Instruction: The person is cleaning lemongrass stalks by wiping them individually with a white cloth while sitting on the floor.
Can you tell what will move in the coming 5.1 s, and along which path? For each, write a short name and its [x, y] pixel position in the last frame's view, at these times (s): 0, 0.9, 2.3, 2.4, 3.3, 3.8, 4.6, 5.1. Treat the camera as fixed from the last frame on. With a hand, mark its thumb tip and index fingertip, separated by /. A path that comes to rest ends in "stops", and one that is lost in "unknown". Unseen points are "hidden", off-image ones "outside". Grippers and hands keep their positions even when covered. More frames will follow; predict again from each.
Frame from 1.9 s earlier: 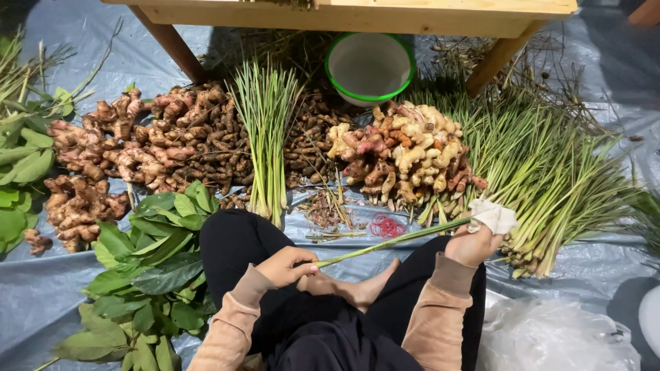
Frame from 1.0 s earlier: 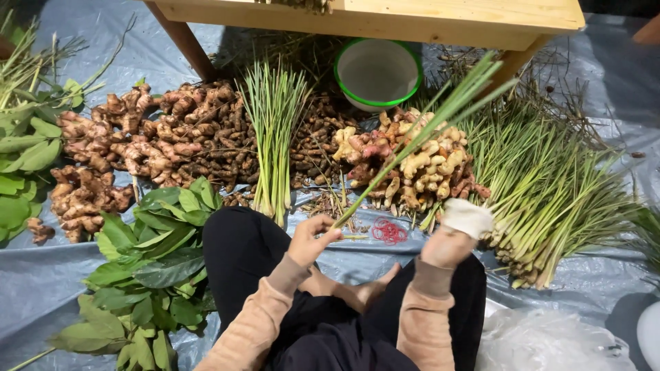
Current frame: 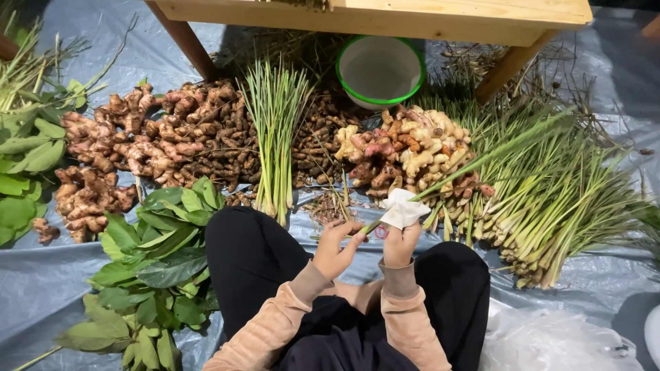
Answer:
white cloth: [403, 209] [429, 209] [510, 226] [513, 226] [369, 215] [366, 205] [371, 203] [383, 201]
lemongrass stalk: [459, 173] [449, 195] [411, 237] [410, 236] [398, 157] [390, 145] [403, 142] [413, 146]
left hand: [363, 232]/[369, 230] [354, 251]/[352, 248] [321, 254]/[320, 251] [317, 253]/[316, 250] [363, 241]/[364, 238] [357, 233]/[357, 230] [357, 226]/[356, 226] [362, 231]/[362, 227]
right hand: [394, 212]/[390, 203] [417, 208]/[421, 197] [507, 227]/[523, 229] [511, 229]/[523, 231] [368, 224]/[373, 218] [370, 220]/[362, 212] [360, 212]/[359, 210] [370, 206]/[372, 204]

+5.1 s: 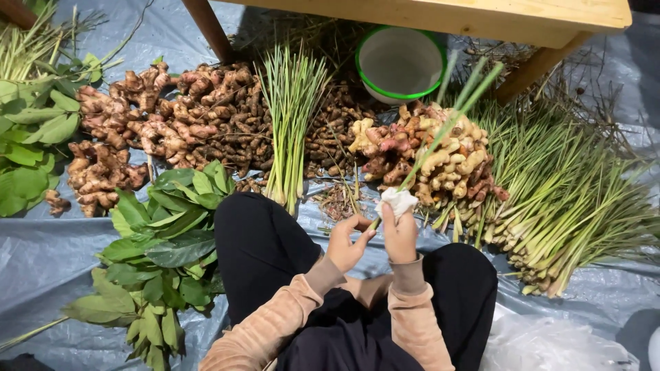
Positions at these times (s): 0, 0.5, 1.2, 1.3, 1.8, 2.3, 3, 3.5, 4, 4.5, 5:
white cloth: [397, 202] [432, 202] [439, 206] [438, 203] [461, 208] [465, 212] [393, 209] [416, 211] [413, 209] [392, 198] [404, 197]
lemongrass stalk: [432, 147] [462, 178] [473, 180] [473, 177] [510, 183] [508, 191] [434, 115] [472, 130] [445, 125] [318, 111] [368, 110]
left hand: [374, 230]/[374, 226] [379, 239]/[383, 227] outside outside [411, 269]/[415, 278] [393, 241]/[388, 247] [370, 204]/[382, 214] [386, 223]/[390, 239] [381, 215]/[385, 228] [329, 190]/[338, 200] [351, 200]/[360, 214]
right hand: [384, 206]/[385, 204] [424, 205]/[419, 201] [432, 207]/[429, 201] [431, 206]/[430, 200] [455, 212]/[453, 203] [457, 215]/[461, 206] [408, 208]/[395, 204] [419, 208]/[412, 204] [411, 205]/[393, 214] [378, 206]/[384, 198] [416, 197]/[400, 196]

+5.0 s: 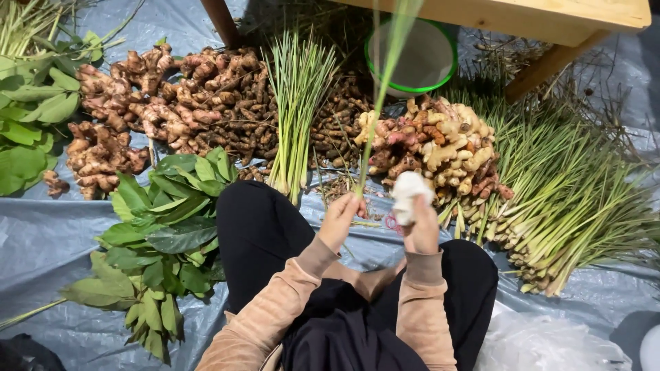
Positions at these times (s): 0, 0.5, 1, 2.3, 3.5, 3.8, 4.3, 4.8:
white cloth: [410, 194] [391, 197] [387, 198] [396, 202] [401, 202] [447, 206] [484, 216] [523, 232]
lemongrass stalk: [379, 103] [441, 118] [442, 111] [452, 143] [458, 153] [473, 186] [458, 217] [418, 233]
left hand: [358, 194]/[366, 209] [374, 208]/[379, 217] [370, 203]/[374, 219] [373, 207]/[378, 224] [373, 212]/[378, 230] [379, 233]/[376, 251] [349, 241]/[341, 255] [316, 236]/[308, 247]
right hand: [423, 194]/[407, 192] [379, 209]/[374, 202] [393, 207]/[383, 209] [401, 202]/[392, 209] [395, 203]/[388, 208] [445, 202]/[440, 197] [488, 212]/[484, 202] [528, 226]/[523, 219]

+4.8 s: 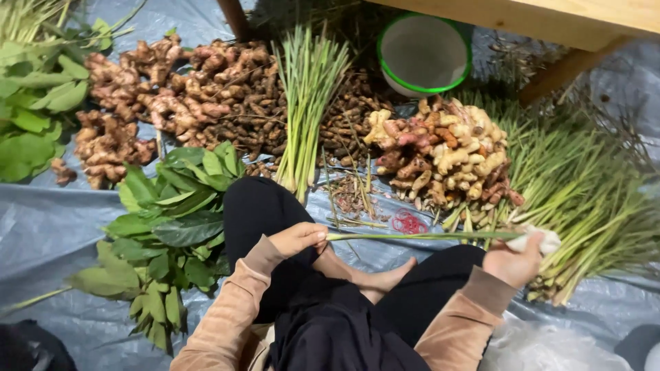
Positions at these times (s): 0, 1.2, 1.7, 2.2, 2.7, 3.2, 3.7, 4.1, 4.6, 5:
white cloth: [536, 240] [501, 236] [560, 291] [604, 309] [546, 206] [533, 206] [553, 215] [511, 243] [440, 240] [426, 235]
lemongrass stalk: [428, 236] [307, 114] hidden hidden hidden hidden hidden hidden hidden hidden
lemongrass stalk with long leaves: hidden hidden hidden hidden hidden hidden [578, 194] [548, 196] [532, 188] [540, 201]
left hand: [324, 235]/[316, 246] [287, 181]/[300, 181] [297, 186]/[306, 180] [309, 196]/[323, 193] [312, 196]/[325, 194] [311, 199]/[324, 195] [312, 201]/[324, 197] [364, 223]/[374, 222] [415, 242]/[411, 257] [411, 242]/[419, 253]
right hand: [542, 235]/[536, 226] [510, 226]/[499, 226] [579, 295]/[566, 293] [602, 301]/[602, 297] [538, 212]/[545, 218] [528, 215]/[541, 224] [546, 216]/[546, 223] [502, 242]/[505, 235] [424, 248]/[427, 237] [426, 243]/[405, 241]

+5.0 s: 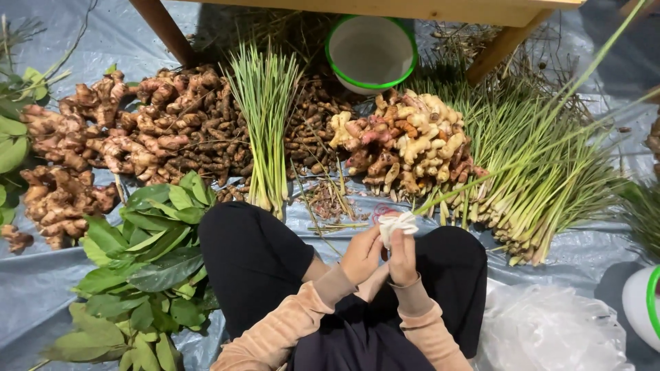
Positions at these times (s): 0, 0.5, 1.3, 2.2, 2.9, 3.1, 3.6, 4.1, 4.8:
white cloth: [397, 225] [404, 208] [474, 208] [554, 195] [402, 203] [386, 204] [377, 209] [384, 211] [422, 206]
lemongrass stalk with long leaves: [490, 174] [458, 151] [449, 220] [442, 238] [476, 148] [473, 145] [449, 142] [440, 159] [426, 196]
left hand: [383, 235]/[393, 244] [369, 241]/[374, 255] [320, 278]/[327, 282] [282, 273]/[285, 283] [380, 220]/[384, 232] [371, 211]/[378, 224] [358, 221]/[366, 232] [355, 231]/[358, 245] [352, 260]/[351, 272]
right hand: [398, 232]/[379, 234] [398, 208]/[389, 220] [481, 204]/[473, 200] [565, 195]/[553, 185] [407, 198]/[400, 193] [400, 201]/[392, 200] [386, 208]/[377, 216] [376, 213]/[376, 204] [420, 202]/[417, 198]

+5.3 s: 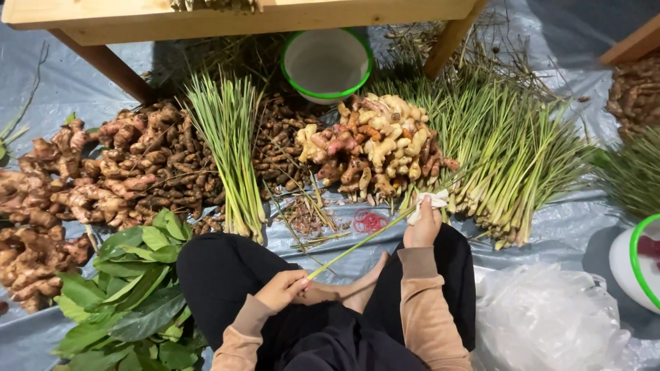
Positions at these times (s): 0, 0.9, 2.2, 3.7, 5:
white cloth: [429, 203] [453, 205] [337, 218] [364, 205] [428, 201]
lemongrass stalk with long leaves: [412, 209] [393, 223] [370, 148] [378, 169] [425, 201]
left hand: [305, 282]/[305, 292] [237, 286]/[239, 299] [326, 233]/[333, 240] [334, 249]/[346, 250] [334, 269]/[334, 279]
right hand: [430, 200]/[424, 195] [453, 200]/[448, 197] [338, 215]/[334, 227] [357, 209]/[351, 213] [423, 198]/[423, 194]

